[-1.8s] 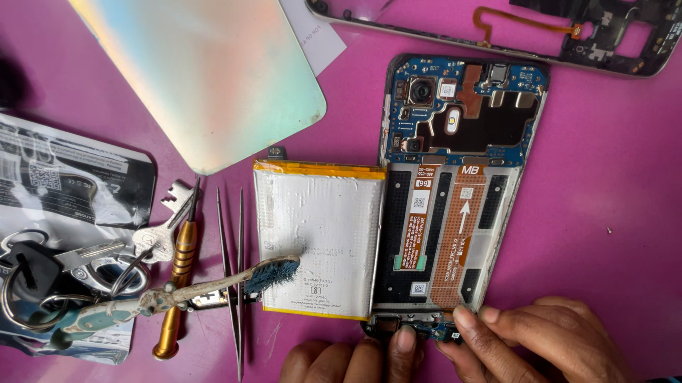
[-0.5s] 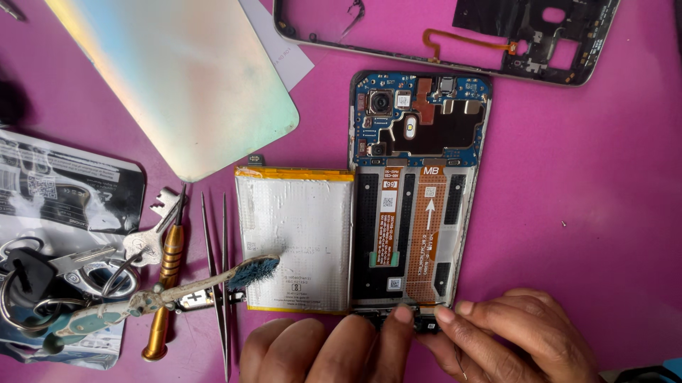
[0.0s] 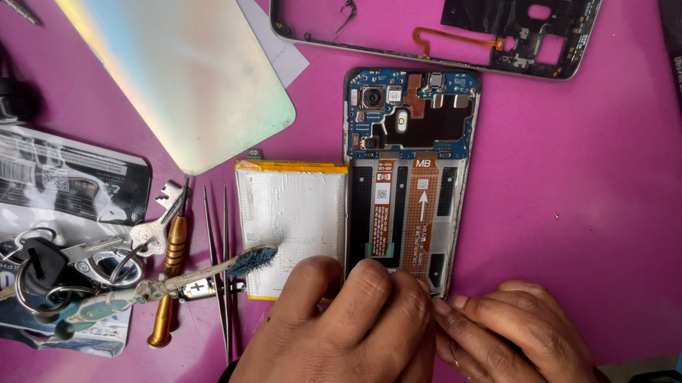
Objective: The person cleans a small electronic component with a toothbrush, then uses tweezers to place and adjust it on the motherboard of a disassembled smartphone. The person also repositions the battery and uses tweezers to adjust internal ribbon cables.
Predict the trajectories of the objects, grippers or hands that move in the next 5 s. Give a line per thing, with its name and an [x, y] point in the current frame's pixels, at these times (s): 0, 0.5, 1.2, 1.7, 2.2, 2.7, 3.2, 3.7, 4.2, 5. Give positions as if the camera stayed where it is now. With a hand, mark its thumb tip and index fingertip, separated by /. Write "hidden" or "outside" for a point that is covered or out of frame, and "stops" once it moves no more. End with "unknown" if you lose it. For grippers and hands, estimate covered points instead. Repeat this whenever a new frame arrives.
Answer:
left hand: [414, 318]/[405, 292] [419, 334]/[397, 323] [418, 321]/[412, 300] [376, 333]/[372, 327] [392, 342]/[377, 319] [394, 338]/[377, 319] [399, 349]/[394, 318] [403, 351]/[386, 318] [415, 355]/[410, 322] [416, 341]/[406, 307]
right hand: [437, 329]/[445, 311] [434, 335]/[443, 317] [432, 330]/[447, 308] [426, 320]/[446, 301] [427, 323]/[448, 303] [424, 321]/[434, 314] [428, 323]/[446, 305] [423, 326]/[442, 305] [433, 319]/[439, 303] [442, 316]/[448, 297]

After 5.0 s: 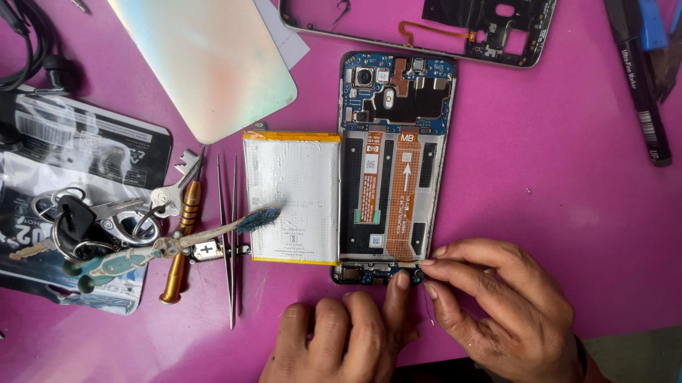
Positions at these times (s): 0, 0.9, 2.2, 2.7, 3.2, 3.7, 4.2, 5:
left hand: [406, 301]/[396, 266] [405, 298]/[409, 266] [383, 313]/[374, 277] [372, 325]/[355, 308] [387, 332]/[367, 290] [389, 339]/[395, 297] [375, 316]/[397, 264] [377, 318]/[398, 269]
right hand: [430, 278]/[434, 257] [433, 279]/[438, 259] [421, 295]/[417, 273] [430, 298]/[418, 279] [428, 297]/[421, 277] [421, 294]/[428, 265] [416, 290]/[420, 268] [419, 280]/[425, 264]

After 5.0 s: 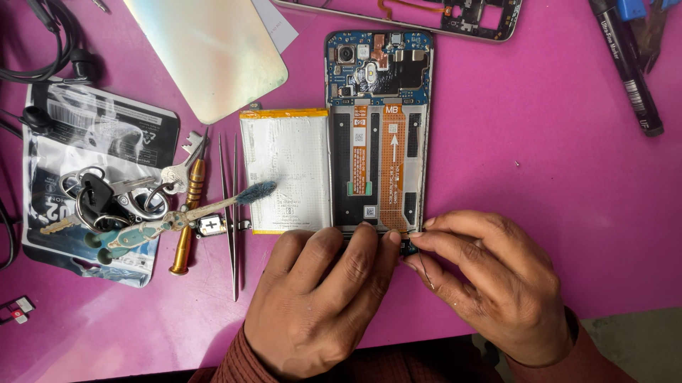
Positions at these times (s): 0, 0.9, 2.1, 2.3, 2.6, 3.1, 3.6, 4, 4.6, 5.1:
left hand: [372, 287]/[390, 237] [370, 284]/[388, 235] [364, 265]/[384, 228] [365, 258]/[383, 227] [371, 238]/[380, 225] [375, 234]/[373, 226] [374, 231]/[373, 226] [376, 235]/[377, 227] [373, 247]/[390, 225] [372, 271]/[391, 233]
right hand: [415, 253]/[420, 234] [415, 263]/[412, 232] [411, 261]/[429, 236] [411, 266]/[418, 238] [410, 261]/[414, 228] [408, 270]/[408, 238] [407, 266]/[402, 236] [407, 266]/[407, 237] [405, 257]/[408, 223] [408, 253]/[410, 217]

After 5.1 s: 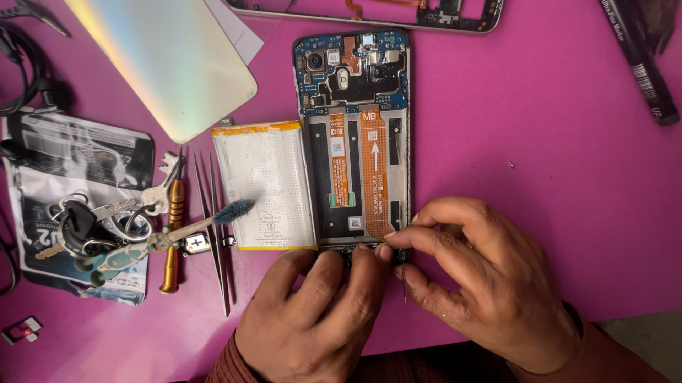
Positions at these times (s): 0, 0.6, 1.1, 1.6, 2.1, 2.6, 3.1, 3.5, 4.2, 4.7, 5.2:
metal tweezers: [215, 234] [215, 234] [215, 234] [215, 234] [215, 234] [198, 226] [260, 299] [277, 323] [302, 323] [285, 293] [296, 300]
left hand: [363, 289]/[380, 251] [362, 297]/[382, 253] [358, 294]/[371, 251] [360, 293]/[373, 253] [295, 292]/[277, 268] [221, 277]/[183, 260] [239, 364]/[240, 280] [336, 313]/[330, 294] [361, 284]/[352, 274] [348, 274]/[340, 262] [357, 276]/[350, 263]
right hand: [403, 267]/[401, 232] [405, 267]/[403, 234] [407, 267]/[404, 246] [405, 263]/[397, 245] [403, 265]/[395, 247] [404, 268]/[394, 251] [405, 275]/[395, 257] [411, 272]/[401, 252] [406, 267]/[399, 246] [407, 262]/[411, 231] [408, 267]/[402, 240]

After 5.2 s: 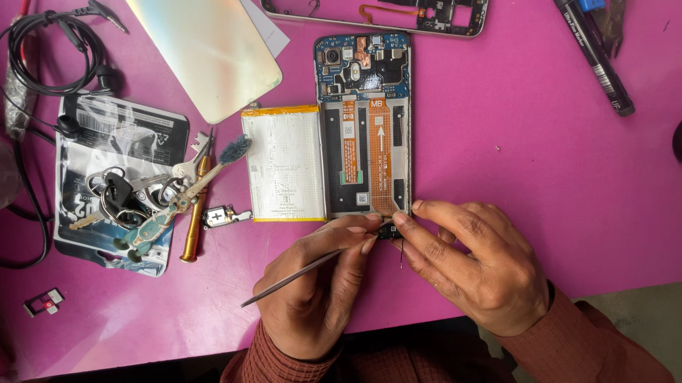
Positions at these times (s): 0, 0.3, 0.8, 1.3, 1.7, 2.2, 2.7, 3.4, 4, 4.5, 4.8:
metal tweezers: [306, 268] [309, 271] [306, 266] [328, 279] [331, 278] [332, 280] [315, 276] [328, 289] [331, 291] [333, 288] [312, 281]
left hand: [360, 246]/[354, 231] [362, 244]/[358, 230] [360, 245]/[357, 229] [372, 244]/[368, 232] [377, 243]/[373, 233] [383, 244]/[375, 233] [364, 245]/[359, 231] [378, 245]/[367, 238] [383, 249]/[374, 241] [385, 250]/[376, 241] [368, 248]/[361, 236]

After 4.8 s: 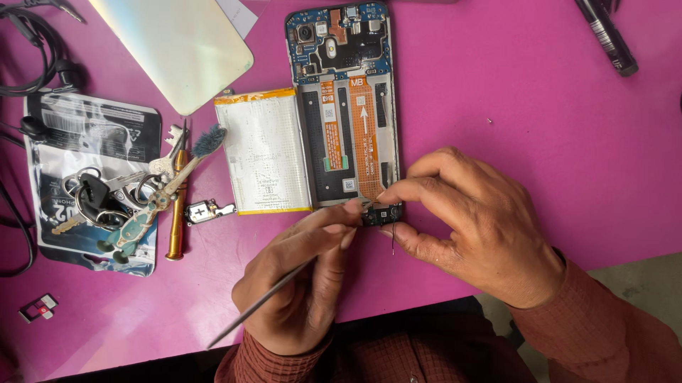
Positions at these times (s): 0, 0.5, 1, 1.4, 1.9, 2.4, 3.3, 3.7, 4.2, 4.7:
metal tweezers: [281, 284] [292, 295] [299, 296] [292, 295] [302, 300] [280, 283] [324, 292] [317, 290] [312, 289] [308, 296]
left hand: [349, 239]/[340, 228] [354, 236]/[340, 229] [356, 235]/[342, 230] [355, 236]/[338, 230] [363, 239]/[347, 231] [343, 234]/[332, 224] [378, 237]/[362, 228] [369, 256]/[360, 233] [354, 249]/[360, 229] [353, 248]/[352, 227]
right hand: [392, 235]/[391, 198] [397, 227]/[387, 203] [396, 227]/[384, 205] [394, 225]/[395, 202] [392, 219]/[398, 197] [393, 229]/[384, 195] [395, 226]/[391, 195] [397, 226]/[396, 185] [405, 223]/[399, 180] [402, 222]/[400, 184]

